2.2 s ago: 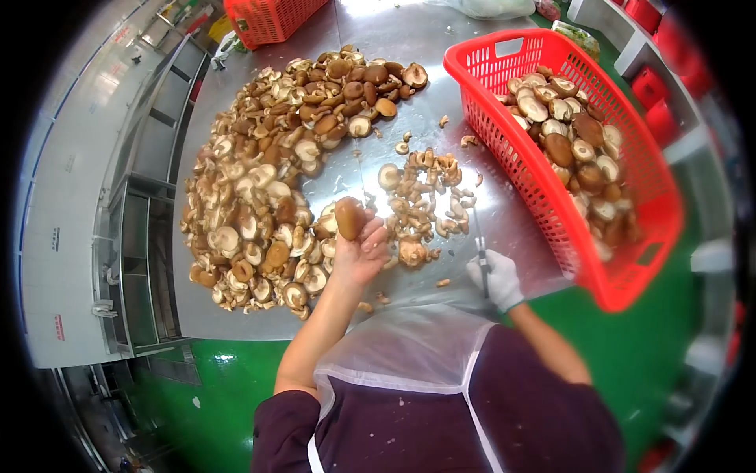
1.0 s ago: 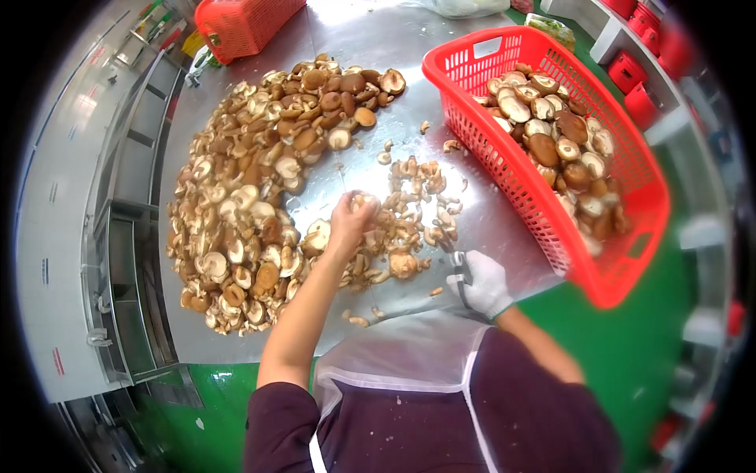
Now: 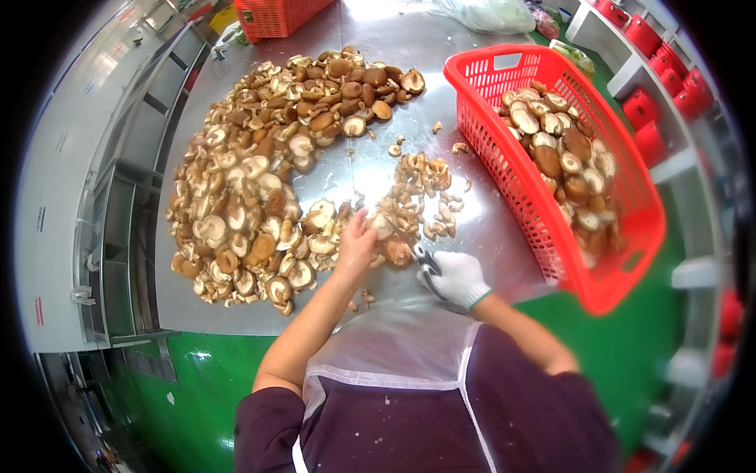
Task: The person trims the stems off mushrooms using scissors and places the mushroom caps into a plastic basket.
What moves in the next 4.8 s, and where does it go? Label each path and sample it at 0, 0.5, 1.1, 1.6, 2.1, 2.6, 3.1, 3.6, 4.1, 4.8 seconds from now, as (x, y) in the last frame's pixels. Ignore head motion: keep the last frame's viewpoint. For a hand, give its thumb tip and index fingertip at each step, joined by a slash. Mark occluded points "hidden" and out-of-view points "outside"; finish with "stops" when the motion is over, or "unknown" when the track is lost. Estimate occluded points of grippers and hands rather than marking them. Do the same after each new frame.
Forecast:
black-handled scissors: (419, 252) (458, 256) (447, 267) (420, 245) (418, 241) (465, 263) (464, 258) (445, 268) (416, 242) (453, 245)
large pale shiitake mushroom: (319, 215) (319, 215) (338, 191) (371, 205) (377, 214) (456, 140) (570, 198) stops
round shiitake mushroom: hidden hidden hidden hidden hidden (318, 243) (318, 243) (329, 211) (370, 217) (382, 225)
left hand: (375, 232)/(371, 210) (379, 171)/(375, 150) (324, 179)/(334, 186) (369, 212)/(370, 202) (390, 225)/(391, 209) (443, 156)/(440, 131) (318, 256)/(308, 254) (330, 216)/(326, 213) (374, 226)/(378, 212) (381, 233)/(385, 223)
right hand: (423, 269)/(437, 269) (445, 275)/(451, 274) (436, 277)/(448, 276) (425, 266)/(439, 263) (426, 260)/(441, 257) (453, 273)/(458, 273) (452, 272)/(457, 272) (438, 279)/(451, 277) (427, 260)/(442, 255) (437, 257)/(442, 266)

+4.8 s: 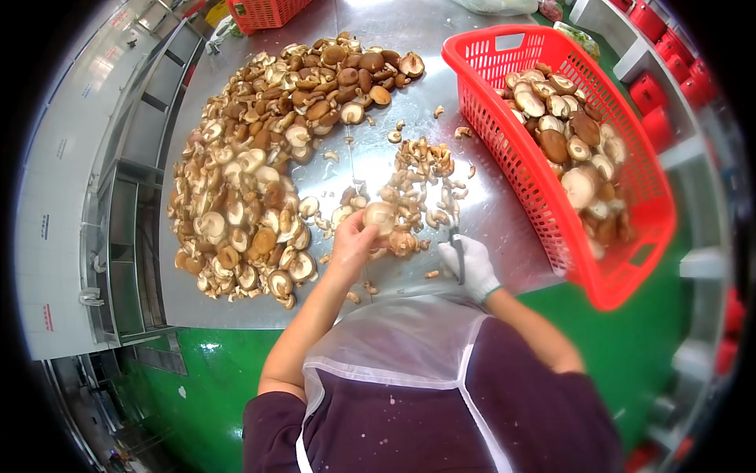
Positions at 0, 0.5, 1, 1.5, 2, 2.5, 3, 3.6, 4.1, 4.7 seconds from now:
black-handled scissors: (455, 235) (468, 251) (471, 253) (466, 247) (421, 231) (420, 232) (465, 246) (465, 242) (458, 247) (421, 241)
round shiitake mushroom: (379, 218) (450, 117) hidden hidden hidden hidden hidden hidden hidden hidden
small shiitake mushroom: (308, 207) (308, 207) (308, 207) (323, 186) (375, 196) (379, 207) (442, 115) hidden hidden hidden
pale shiitake mushroom: (343, 216) (343, 216) (343, 216) (343, 216) (343, 216) (343, 216) hidden hidden hidden (381, 214)
left hand: (379, 225)/(384, 214) (431, 135)/(436, 102) (309, 169)/(310, 165) (322, 180)/(324, 179) (368, 196)/(369, 192) (382, 210)/(383, 194) (412, 116)/(417, 101) (343, 219)/(339, 212) (333, 216)/(329, 210) (385, 224)/(385, 205)
right hand: (439, 249)/(444, 257) (455, 264)/(460, 264) (456, 267)/(460, 266) (452, 261)/(455, 261) (428, 250)/(444, 248) (428, 252)/(444, 248) (452, 255)/(458, 262) (451, 252)/(454, 259) (446, 256)/(451, 259) (433, 258)/(446, 253)

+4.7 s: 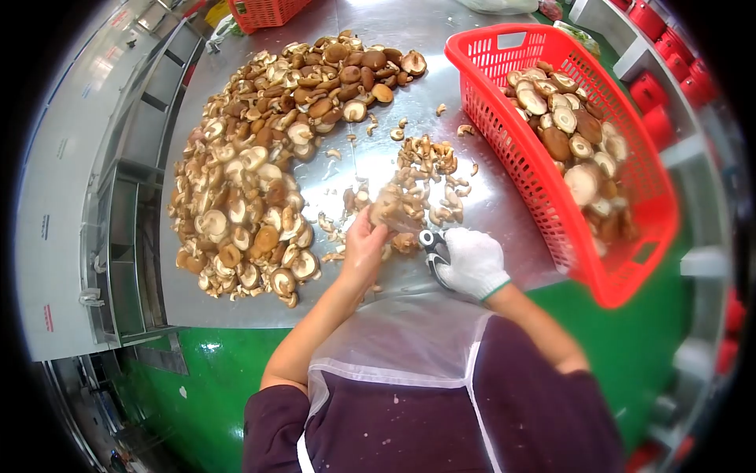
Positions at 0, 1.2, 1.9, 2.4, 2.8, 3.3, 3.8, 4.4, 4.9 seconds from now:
black-handled scissors: (425, 238) (429, 245) (465, 246) (453, 245) (452, 239) (431, 243) (424, 238) (451, 205) (418, 196)
pale shiitake mushroom: (385, 210) (396, 228) hidden hidden hidden hidden hidden hidden hidden
large thick-stemmed shiitake mushroom: hidden hidden hidden hidden (351, 186) (377, 209) (388, 208) (390, 215) (393, 212)
left hand: (390, 221)/(389, 202) (396, 232)/(405, 219) (441, 189)/(436, 163) (307, 221)/(294, 208) (368, 200)/(356, 170) (372, 248)/(360, 183) (397, 250)/(375, 193) (382, 230)/(384, 194) (381, 218)/(383, 199)
right hand: (438, 255)/(451, 249) (439, 262)/(453, 260) (454, 260)/(460, 265) (445, 257)/(452, 264) (444, 257)/(459, 246) (443, 262)/(456, 258) (435, 255)/(448, 247) (426, 217)/(437, 211) (420, 209)/(423, 198)

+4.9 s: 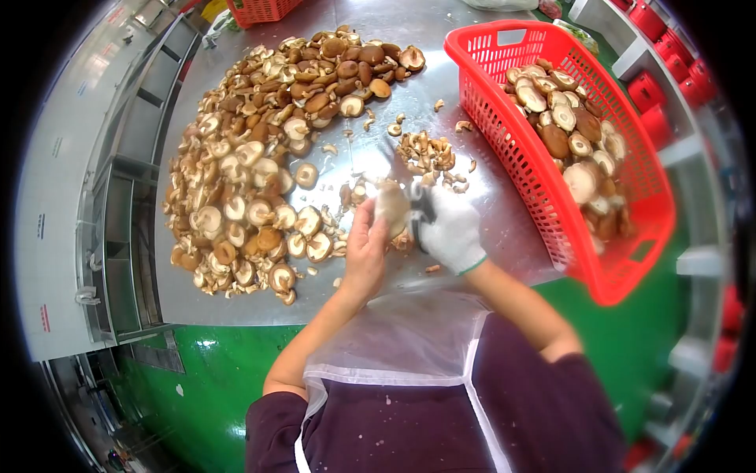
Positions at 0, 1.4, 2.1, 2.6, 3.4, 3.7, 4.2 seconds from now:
black-handled scissors: (416, 193) (486, 223) (426, 229) (417, 227) (463, 264) (474, 254) (443, 242)
small round shiitake mushroom: (306, 176) hidden (387, 200) (374, 210) (460, 97) hidden hidden
left hand: (378, 215)/(381, 195) (327, 174)/(320, 166) (382, 218)/(373, 186) (384, 222)/(383, 199) (460, 108)/(432, 73) (403, 228)/(404, 214) (323, 241)/(310, 244)
right hand: (418, 205)/(421, 195) (466, 242)/(466, 239) (435, 248)/(450, 238) (432, 244)/(447, 245) (454, 274)/(460, 279) (459, 271)/(462, 278) (430, 257)/(434, 262)

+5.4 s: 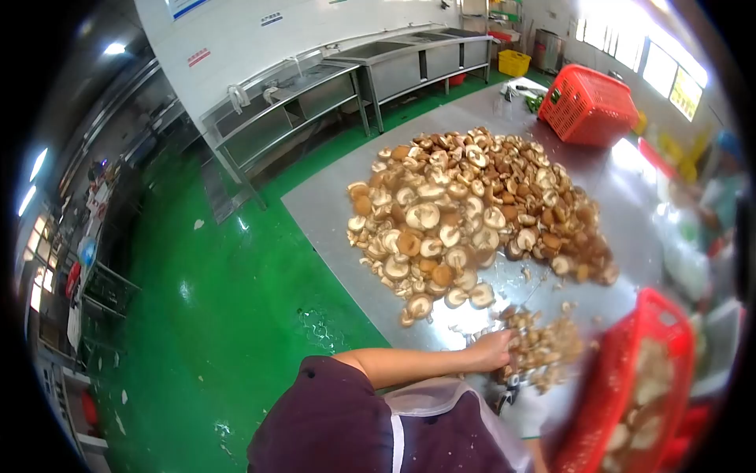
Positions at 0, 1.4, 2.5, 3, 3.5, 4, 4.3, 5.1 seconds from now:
black-handled scissors: (512, 390) (521, 434) (336, 241) (307, 173) (309, 131) (311, 105) (306, 66) (290, 52)
brown-capped shiitake mushroom: hidden (534, 363) (212, 243) (203, 208) (238, 135) (247, 113) hidden hidden
left hand: (510, 357)/(515, 339) (537, 355)/(536, 370) (207, 240)/(214, 237) (201, 205)/(205, 205) (237, 133)/(241, 134) (247, 110)/(248, 113) (263, 138)/(261, 135) (271, 137)/(270, 140)
right hand: (509, 393)/(520, 399) (507, 434)/(512, 432) (338, 232)/(333, 238) (314, 161)/(312, 162) (330, 163)/(329, 164) (308, 108)/(308, 109) (304, 68)/(307, 68) (289, 55)/(294, 55)

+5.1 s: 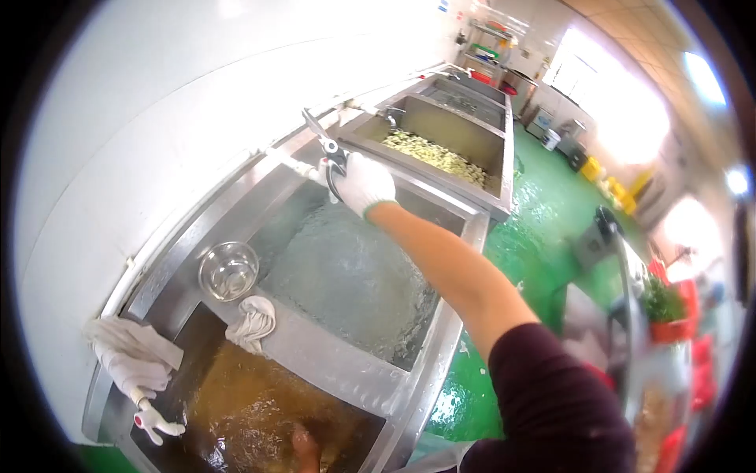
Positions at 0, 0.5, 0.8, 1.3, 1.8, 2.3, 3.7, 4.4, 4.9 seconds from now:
black-handled scissors: (330, 147) (562, 366) (562, 447) outside hidden hidden hidden hidden hidden
left hand: (309, 431)/(301, 429) (334, 415)/(330, 415) (338, 410)/(351, 413) outside outside unknown
right hand: (332, 167)/(351, 172) (555, 380)/(558, 383) (554, 460)/(554, 464) outside unknown

